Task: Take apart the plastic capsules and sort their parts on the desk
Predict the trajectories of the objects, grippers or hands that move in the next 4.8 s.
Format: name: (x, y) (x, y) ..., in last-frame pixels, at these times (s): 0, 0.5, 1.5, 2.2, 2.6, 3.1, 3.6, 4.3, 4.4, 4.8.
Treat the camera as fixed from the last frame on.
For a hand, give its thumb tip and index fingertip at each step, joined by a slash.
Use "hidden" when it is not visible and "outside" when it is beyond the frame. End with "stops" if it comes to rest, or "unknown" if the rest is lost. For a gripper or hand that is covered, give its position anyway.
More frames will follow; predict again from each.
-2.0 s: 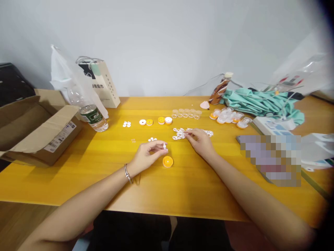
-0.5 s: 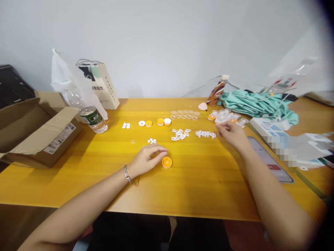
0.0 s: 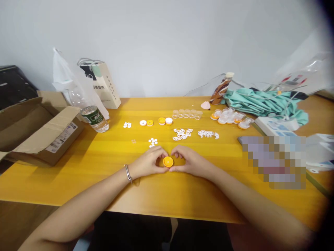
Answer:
orange round capsule base: (168, 162) (168, 160) (162, 127) stops
white round housing with center hole: hidden hidden (169, 160) (170, 160) (172, 160) (171, 159) (173, 157) (174, 153) stops
left hand: (169, 169)/(168, 160) (171, 166)/(170, 159) (162, 140)/(164, 138) (170, 161)/(170, 160) (173, 162)/(172, 162) (170, 161)/(170, 161) (170, 158)/(172, 158) (150, 144)/(151, 143) (150, 144)/(152, 144) (166, 149)/(168, 147)
right hand: (172, 170)/(173, 158) (172, 166)/(171, 161) (173, 164)/(172, 160) (171, 165)/(170, 159) (172, 165)/(174, 160) (171, 165)/(172, 159) (171, 162)/(173, 158) (175, 157)/(173, 152) stops

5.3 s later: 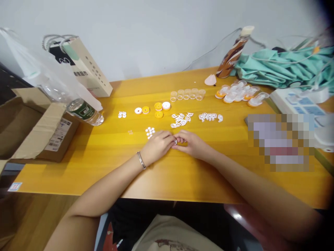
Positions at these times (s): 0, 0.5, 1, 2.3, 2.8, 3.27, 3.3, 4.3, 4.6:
left hand: (175, 143)/(175, 142) (166, 137)/(166, 136) (150, 133)/(150, 132) (170, 143)/(170, 142) stops

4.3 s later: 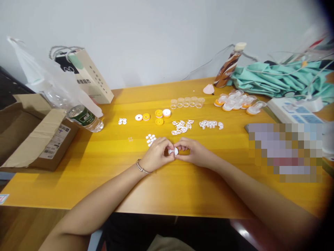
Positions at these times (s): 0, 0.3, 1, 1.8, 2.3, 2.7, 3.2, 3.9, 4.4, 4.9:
left hand: (172, 153)/(173, 151) (173, 153)/(173, 151) (172, 151)/(175, 152) (173, 151)/(174, 151) (172, 151)/(173, 150) (171, 152)/(171, 152) (172, 152)/(172, 150) (172, 149)/(172, 149) (169, 145)/(168, 145) (127, 140)/(126, 141)

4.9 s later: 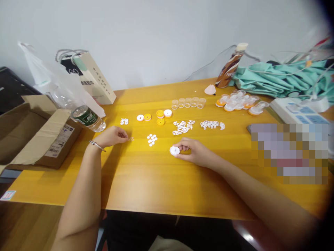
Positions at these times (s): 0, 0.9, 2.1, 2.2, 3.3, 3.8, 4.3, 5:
white round housing with center hole: (175, 151) (174, 149) (143, 124) stops
white and orange capsule body: hidden hidden hidden hidden (228, 105) (188, 137) (178, 149) (178, 150)
clear plastic capsule cap: hidden hidden hidden hidden (228, 103) (188, 136) (178, 148) (178, 148)
left hand: (128, 139)/(127, 140) (173, 156)/(173, 147) (143, 127)/(142, 126) (144, 126)/(143, 124) (174, 156)/(177, 154) (135, 120)/(136, 120) (121, 126)/(120, 126) (174, 155)/(183, 143)
right hand: (176, 155)/(174, 150) (177, 155)/(173, 149) (179, 155)/(180, 150) (179, 155)/(180, 152) (224, 106)/(228, 100) (191, 141)/(192, 130) (179, 154)/(177, 139) (177, 155)/(175, 144)

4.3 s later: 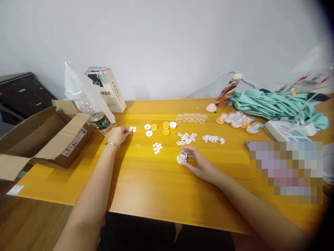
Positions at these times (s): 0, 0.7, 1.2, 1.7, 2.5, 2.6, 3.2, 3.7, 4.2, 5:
left hand: (130, 132)/(128, 133) (179, 163)/(188, 152) (180, 160)/(182, 154) (179, 163)/(189, 154) (180, 166)/(186, 147) (179, 164)/(187, 152) (181, 168)/(184, 153) (180, 164)/(184, 156) (182, 169)/(184, 152) (180, 166)/(187, 156)
right hand: (183, 162)/(182, 149) (181, 164)/(179, 153) (179, 164)/(176, 159) (178, 164)/(177, 159) (178, 165)/(178, 160) (178, 165)/(178, 160) (181, 172)/(180, 155) (178, 166)/(179, 160) stops

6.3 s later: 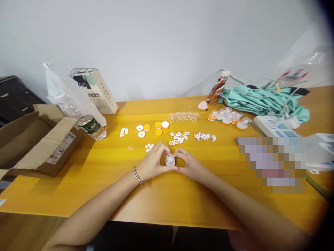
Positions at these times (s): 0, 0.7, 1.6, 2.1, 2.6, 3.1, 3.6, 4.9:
clear plastic capsule cap: (170, 160) (160, 140) (166, 116) stops
white perforated plastic insert: hidden (170, 160) (171, 160) (170, 160) (163, 150) (166, 154) (171, 163) (174, 164)
left hand: (176, 168)/(172, 156) (161, 139)/(159, 133) (167, 120)/(167, 117) (170, 162)/(174, 160) (166, 155)/(169, 154) (168, 158)/(170, 153) (174, 169)/(175, 160) (170, 168)/(175, 163)
right hand: (171, 167)/(170, 162) (171, 167)/(171, 161) (172, 168)/(171, 161) (170, 167)/(169, 163) (171, 168)/(168, 163) (172, 168)/(169, 155) (172, 165)/(171, 169) (174, 163)/(170, 164)

